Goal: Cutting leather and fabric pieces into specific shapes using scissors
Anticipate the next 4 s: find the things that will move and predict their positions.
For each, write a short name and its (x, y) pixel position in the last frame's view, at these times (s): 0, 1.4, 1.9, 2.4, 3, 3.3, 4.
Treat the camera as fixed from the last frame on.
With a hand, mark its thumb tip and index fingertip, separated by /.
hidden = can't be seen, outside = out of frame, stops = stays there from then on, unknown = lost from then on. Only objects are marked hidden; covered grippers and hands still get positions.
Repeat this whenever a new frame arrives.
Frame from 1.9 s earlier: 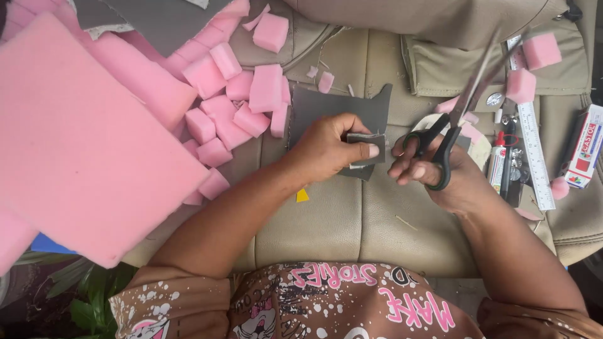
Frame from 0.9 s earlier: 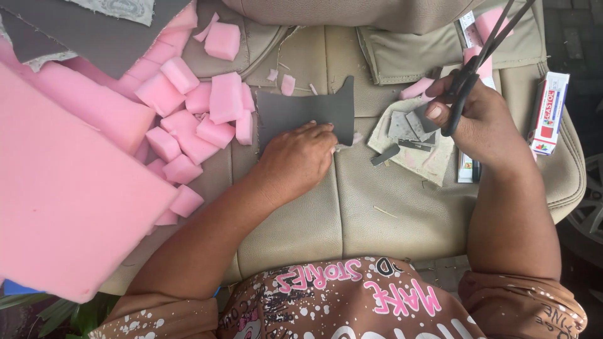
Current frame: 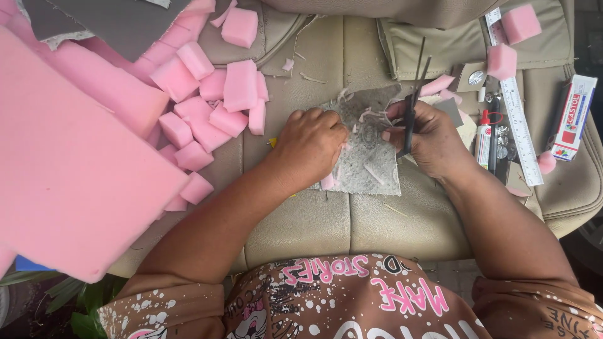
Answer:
black-handled scissors: (412, 105) (394, 108) (392, 109) (388, 112) (390, 112) (391, 112) (450, 118)
grey leather sheet with pale backing: (363, 146) (345, 158) (348, 164) (338, 147) (344, 155) (346, 169) (365, 180)
small pink foam scrap: (328, 181) (328, 181) (328, 181) (328, 181) (330, 221) (359, 280) (359, 280)
left hand: (341, 145)/(340, 140) (317, 110)/(314, 112) (341, 139)/(340, 141) (362, 186)/(359, 191) (330, 209)/(333, 208) (351, 317)/(398, 321) (352, 133)/(323, 62)
right hand: (381, 134)/(389, 118) (368, 144)/(371, 125) (367, 147)/(369, 128) (364, 147)/(366, 127) (366, 146)/(367, 125) (366, 144)/(368, 125) (384, 147)/(389, 126)

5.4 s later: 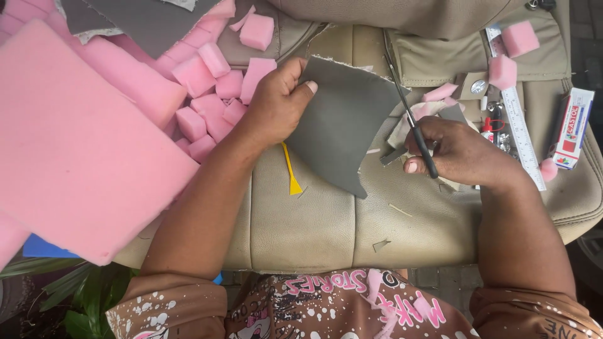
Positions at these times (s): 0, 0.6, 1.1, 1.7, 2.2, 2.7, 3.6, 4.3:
black-handled scissors: (411, 121) (414, 130) (382, 161) (381, 152) (368, 150) (378, 140) (367, 149) (376, 141)
grey leather sheet with pale backing: (339, 122) (311, 68) (289, 49) (308, 58) (325, 86) (343, 75) (337, 90) (288, 55)
left hand: (312, 85)/(318, 79) (266, 54)/(269, 36) (266, 60)/(261, 40) (275, 70)/(278, 42) (298, 58)/(304, 80) (340, 111)/(336, 104) (285, 49)/(326, 95) (301, 71)/(287, 59)
right hand: (404, 169)/(411, 155) (409, 170)/(431, 158) (388, 203)/(398, 191) (395, 195)/(387, 191) (372, 190)/(389, 189) (375, 181)/(371, 180) (366, 189)/(372, 189) (377, 183)/(379, 187)

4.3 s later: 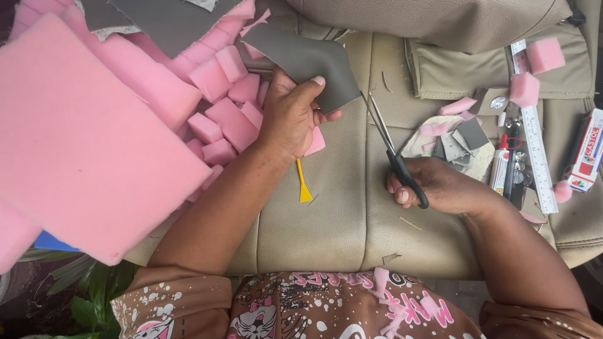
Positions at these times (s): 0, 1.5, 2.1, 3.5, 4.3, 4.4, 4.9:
grey leather sheet with pale backing: (309, 62) (366, 101) (375, 89) (363, 78) (356, 76) (354, 74) (362, 77)
left hand: (322, 80)/(308, 66) (370, 122)/(357, 90) (362, 131)/(365, 112) (367, 144)/(377, 135) (368, 114)/(370, 105) (369, 114)/(371, 105) (369, 119)/(371, 115)
right hand: (391, 197)/(391, 198) (395, 206)/(375, 196) (386, 207)/(382, 200) (397, 216)/(391, 206) (401, 205)/(394, 198) (403, 205)/(396, 197) (404, 208)/(385, 183)

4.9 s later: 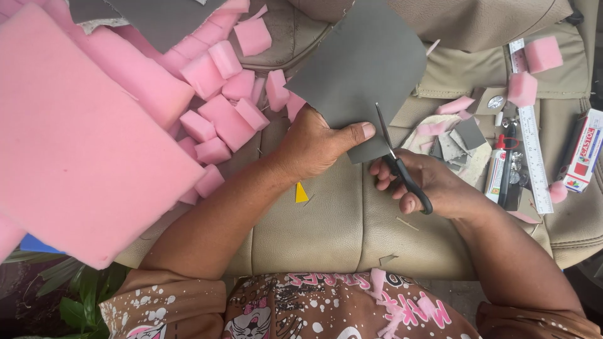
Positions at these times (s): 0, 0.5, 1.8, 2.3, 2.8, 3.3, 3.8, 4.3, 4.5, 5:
black-handled scissors: (394, 157) (393, 160) (394, 170) (393, 166) (403, 172) (398, 165) (394, 165) stops
grey leather sheet with pale backing: (360, 75) (344, 77) (381, 94) (375, 86) (363, 108) (368, 112) (371, 105) (373, 113) (368, 118) (367, 131)
left hand: (367, 119)/(368, 114) (365, 121)/(368, 111) (376, 144)/(381, 131) (372, 148)/(379, 133) (368, 124)/(372, 117) (372, 140)/(380, 135) (378, 141)/(381, 140) (370, 128)/(368, 133) (361, 134)/(362, 138) (364, 146)/(363, 149)
right hand: (402, 210)/(382, 183) (410, 215)/(398, 200) (403, 228)/(391, 207) (392, 220)/(392, 202) (412, 219)/(392, 199) (414, 222)/(401, 204) (401, 220)/(398, 202) (407, 217)/(397, 199) (401, 211)/(395, 197) (403, 214)/(396, 200)

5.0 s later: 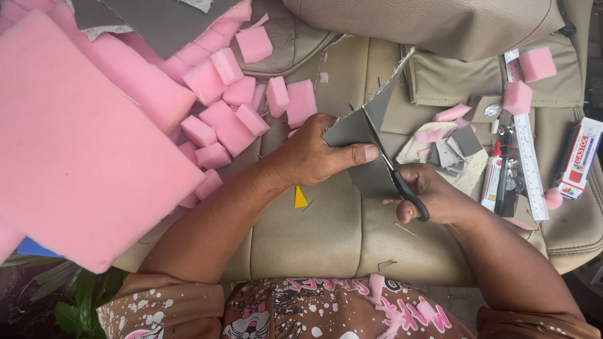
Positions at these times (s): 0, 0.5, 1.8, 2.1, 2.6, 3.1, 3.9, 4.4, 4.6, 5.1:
black-handled scissors: (391, 168) (398, 192) (399, 182) (397, 177) (395, 174) (390, 168) (427, 133) (416, 143) (410, 153) (396, 151)
grey leather sheet with pale backing: (366, 137) (365, 171) (370, 179) (369, 180) (364, 183) (345, 188) (336, 168) (331, 160) (331, 160) (326, 179)
grey leather rectangle: hidden hidden hidden hidden hidden (368, 199) (426, 164) (469, 139) stops
left hand: (362, 151)/(362, 154) (365, 182)/(378, 70) (375, 157)/(369, 156) (376, 161)/(372, 159) (379, 169)/(361, 170) (382, 168)/(368, 169) (343, 129)/(348, 132) (341, 94)/(347, 96) (338, 94)/(344, 101) (350, 112)/(357, 117)
right hand: (401, 219)/(394, 205) (434, 242)/(388, 236) (436, 230)/(389, 225) (427, 227)/(395, 218) (421, 223)/(393, 214) (412, 220)/(392, 216) (406, 171)/(420, 154) (416, 192)/(414, 181) (410, 197)/(414, 187) (398, 195)/(421, 181)

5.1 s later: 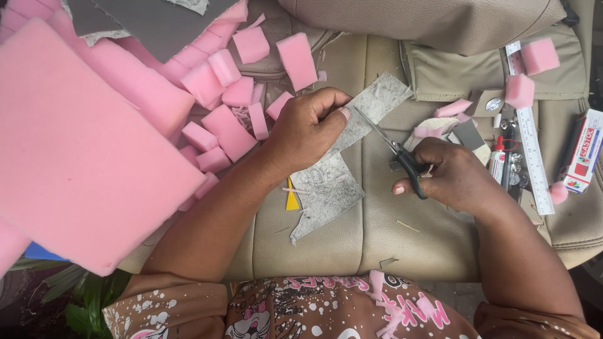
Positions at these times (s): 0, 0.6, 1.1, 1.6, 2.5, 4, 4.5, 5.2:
black-handled scissors: (396, 149) (390, 149) (411, 148) (407, 159) (393, 165) (421, 152) (476, 111) (466, 111)
grey leather strip with pale backing: (379, 100) (347, 139) (341, 105) (345, 106) (363, 139) (365, 150) (377, 158) (385, 150)
left hand: (347, 111)/(355, 116) (327, 126)/(355, 126) (344, 104)/(340, 63) (345, 103)/(350, 74) (371, 148)/(375, 148) (375, 153)/(374, 159) (359, 157)/(374, 162) (373, 143)/(380, 142)
right hand: (398, 193)/(421, 178) (394, 184)/(417, 164) (417, 193)/(441, 176) (441, 208)/(422, 207) (442, 215)/(393, 217) (399, 196)/(397, 188) (426, 146)/(435, 137) (417, 153)/(405, 152)

